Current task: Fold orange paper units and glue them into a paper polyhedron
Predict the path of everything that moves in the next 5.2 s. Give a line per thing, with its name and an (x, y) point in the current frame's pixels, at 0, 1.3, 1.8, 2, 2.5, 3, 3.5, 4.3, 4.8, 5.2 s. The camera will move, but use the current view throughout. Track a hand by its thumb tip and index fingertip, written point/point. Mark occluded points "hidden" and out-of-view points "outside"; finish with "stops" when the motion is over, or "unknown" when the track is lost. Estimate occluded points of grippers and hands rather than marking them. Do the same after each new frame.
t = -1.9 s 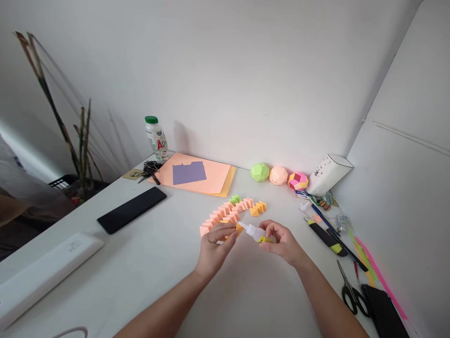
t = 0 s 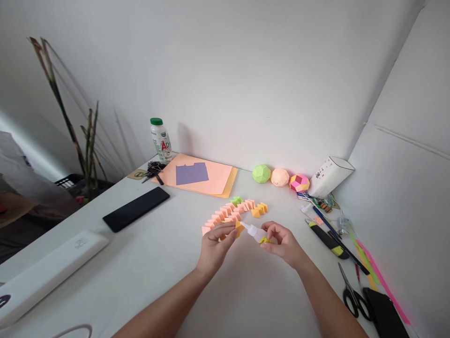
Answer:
small glue bottle: (258, 235) (257, 236) (257, 235) (255, 238) (260, 233) (255, 237) (256, 235) (279, 220) (284, 218) (285, 218)
partly built orange paper polyhedron: (238, 229) (238, 229) (238, 229) (239, 229) (240, 228) (240, 229) (239, 229) (248, 249) (251, 259) (251, 261)
left hand: (237, 230)/(239, 230) (237, 230)/(239, 231) (237, 231)/(240, 233) (238, 231)/(241, 232) (238, 231)/(240, 232) (238, 231)/(241, 232) (239, 230)/(241, 233) (248, 241)/(248, 248) (252, 250)/(250, 255) (251, 251)/(249, 257)
right hand: (263, 245)/(271, 241) (262, 247)/(270, 242) (262, 247)/(270, 243) (260, 250)/(269, 244) (264, 244)/(273, 240) (260, 249)/(269, 244) (262, 247)/(270, 243) (277, 224)/(280, 215) (279, 221)/(288, 210) (284, 226)/(289, 216)

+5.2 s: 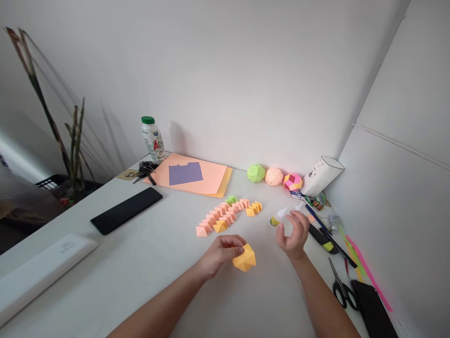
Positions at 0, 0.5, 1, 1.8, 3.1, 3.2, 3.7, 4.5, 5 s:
partly built orange paper polyhedron: (245, 258) (244, 259) (244, 258) (240, 248) (241, 259) (241, 259) (241, 259) (238, 261) (241, 247)
folded orange paper unit: (250, 212) (249, 212) (247, 211) (246, 230) (252, 242) (251, 242) (250, 247) (248, 247) (250, 242)
left hand: (245, 249)/(243, 254) (245, 250)/(243, 255) (245, 249)/(241, 255) (241, 239)/(238, 246) (243, 249)/(238, 254) (243, 249)/(238, 254) (243, 249)/(238, 254) (242, 250)/(239, 253) (231, 225)/(233, 220)
right hand: (277, 223)/(282, 214) (253, 214)/(253, 217) (249, 214)/(250, 219) (246, 236)/(250, 239) (251, 235)/(253, 241) (251, 236)/(253, 242) (248, 240)/(251, 246) (246, 242)/(250, 248) (245, 236)/(250, 244)

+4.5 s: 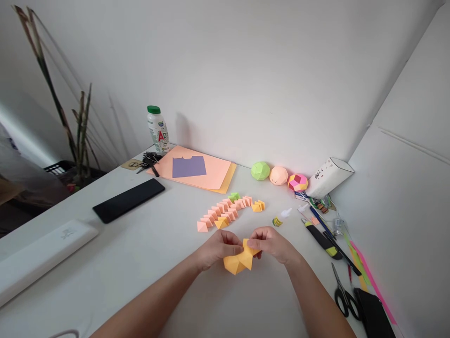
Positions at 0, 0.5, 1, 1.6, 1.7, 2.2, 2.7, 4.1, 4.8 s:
partly built orange paper polyhedron: (238, 261) (243, 246) (242, 227) (229, 227) (230, 227) (230, 228) (230, 227) (241, 227) (240, 233)
folded orange paper unit: (250, 247) (253, 243) (247, 233) (241, 236) (242, 236) (242, 236) (241, 235) (245, 235) hidden
left hand: (243, 250)/(240, 252) (234, 223)/(235, 218) (239, 226)/(247, 235) (239, 227)/(240, 228) (239, 227)/(241, 227) (238, 228)/(240, 231) (241, 229)/(240, 232) (243, 238)/(248, 232) (242, 236)/(245, 240)
right hand: (248, 242)/(252, 248) (247, 236)/(252, 244) (249, 228)/(250, 235) (245, 229)/(245, 238) (245, 229)/(244, 238) (244, 229)/(243, 236) (244, 230)/(244, 236) (252, 227)/(251, 234) (286, 226)/(291, 207)

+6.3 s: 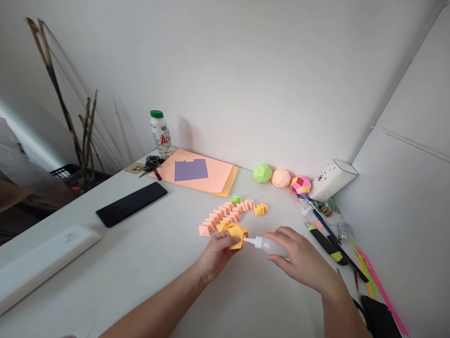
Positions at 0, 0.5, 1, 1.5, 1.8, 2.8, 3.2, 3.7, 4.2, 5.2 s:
right hand: (272, 253)/(262, 239) (272, 251)/(263, 237) (271, 248)/(262, 233) (268, 248)/(259, 233) (267, 248)/(259, 233) (266, 250)/(256, 236) (268, 245)/(259, 231) stops

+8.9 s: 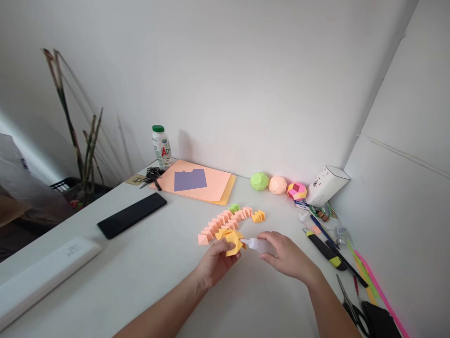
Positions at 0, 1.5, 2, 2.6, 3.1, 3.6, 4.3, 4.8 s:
small glue bottle: (261, 245) (260, 245) (277, 223) stops
folded orange paper unit: (255, 218) (255, 218) (255, 218) (255, 218) (253, 217) (252, 254) (248, 252) (248, 253)
left hand: (236, 244)/(237, 237) (236, 246)/(240, 240) (237, 246)/(240, 244) (235, 245)/(238, 244) (235, 245)/(239, 243) (237, 245)/(242, 243) (238, 245)/(241, 248) (238, 246)/(240, 250)
right hand: (261, 254)/(256, 239) (260, 254)/(255, 239) (270, 226)/(277, 220) (287, 228)/(292, 209) (254, 222)/(250, 218) (256, 251)/(255, 249) (253, 248)/(251, 245) (252, 248)/(250, 245)

